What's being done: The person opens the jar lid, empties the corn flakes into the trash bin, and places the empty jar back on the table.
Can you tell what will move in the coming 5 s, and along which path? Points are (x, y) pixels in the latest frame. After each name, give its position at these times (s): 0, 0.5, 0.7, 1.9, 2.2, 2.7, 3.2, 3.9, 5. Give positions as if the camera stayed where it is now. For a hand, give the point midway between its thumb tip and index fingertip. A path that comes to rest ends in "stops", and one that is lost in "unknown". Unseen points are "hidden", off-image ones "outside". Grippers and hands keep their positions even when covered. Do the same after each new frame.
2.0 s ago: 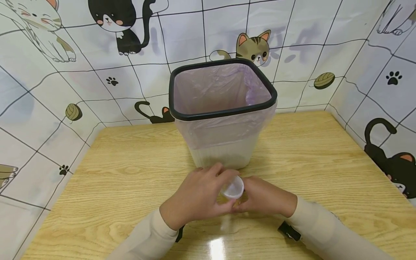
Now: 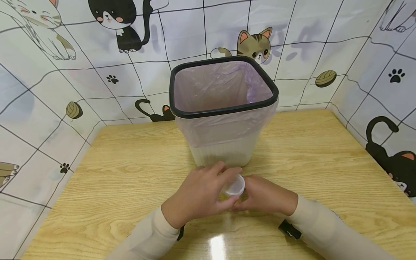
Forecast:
translucent round jar lid: (234, 185) (233, 184) (233, 184) (233, 184) (234, 183) (234, 183) (233, 180) (224, 173) (181, 181)
left hand: (241, 184) (241, 187) (241, 187) (240, 187) (244, 184) (240, 184) (240, 181) (230, 171) (191, 175)

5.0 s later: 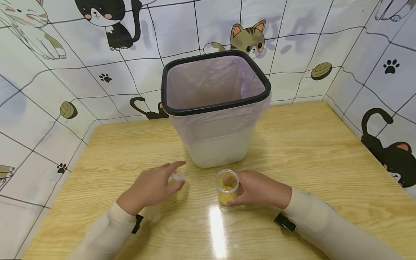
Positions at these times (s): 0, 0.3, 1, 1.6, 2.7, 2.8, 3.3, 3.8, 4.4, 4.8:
translucent round jar lid: (176, 178) (170, 173) (168, 176) stops
left hand: (187, 172) (178, 172) (174, 175) (174, 178) (175, 136) (172, 131) (166, 114) (165, 104) (176, 106) (181, 109)

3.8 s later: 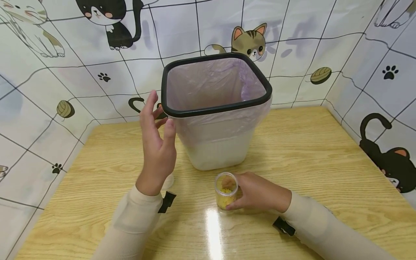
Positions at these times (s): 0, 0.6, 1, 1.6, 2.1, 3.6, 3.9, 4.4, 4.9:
left hand: (166, 105) (177, 107) (182, 111) (179, 110) (177, 112) (173, 112) stops
right hand: (227, 199) (227, 198) (227, 199) (227, 199) (226, 198) (223, 193) (223, 197) (223, 191) (224, 187)

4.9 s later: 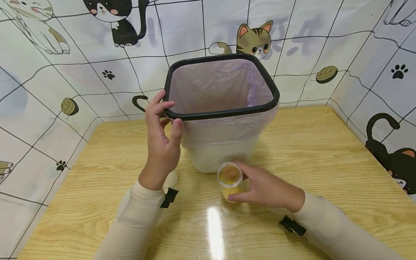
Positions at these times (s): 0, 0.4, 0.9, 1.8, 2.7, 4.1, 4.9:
clear plastic jar with corn flakes: (231, 183) (233, 178) (235, 174) (239, 169) (241, 167) (254, 154) (270, 142)
right hand: (228, 186) (229, 181) (231, 176) (235, 169) (237, 169) (251, 154) (265, 138)

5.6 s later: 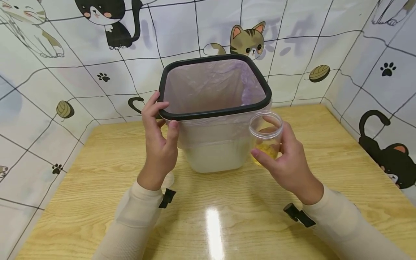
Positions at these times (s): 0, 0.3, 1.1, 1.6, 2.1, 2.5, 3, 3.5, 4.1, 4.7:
clear plastic jar with corn flakes: (266, 139) (269, 137) (277, 129) (280, 127) (282, 124) (284, 121) (288, 113) (289, 105) (289, 90) (286, 81)
right hand: (261, 134) (264, 132) (272, 124) (276, 120) (280, 118) (282, 117) (286, 109) (286, 100) (284, 88) (280, 79)

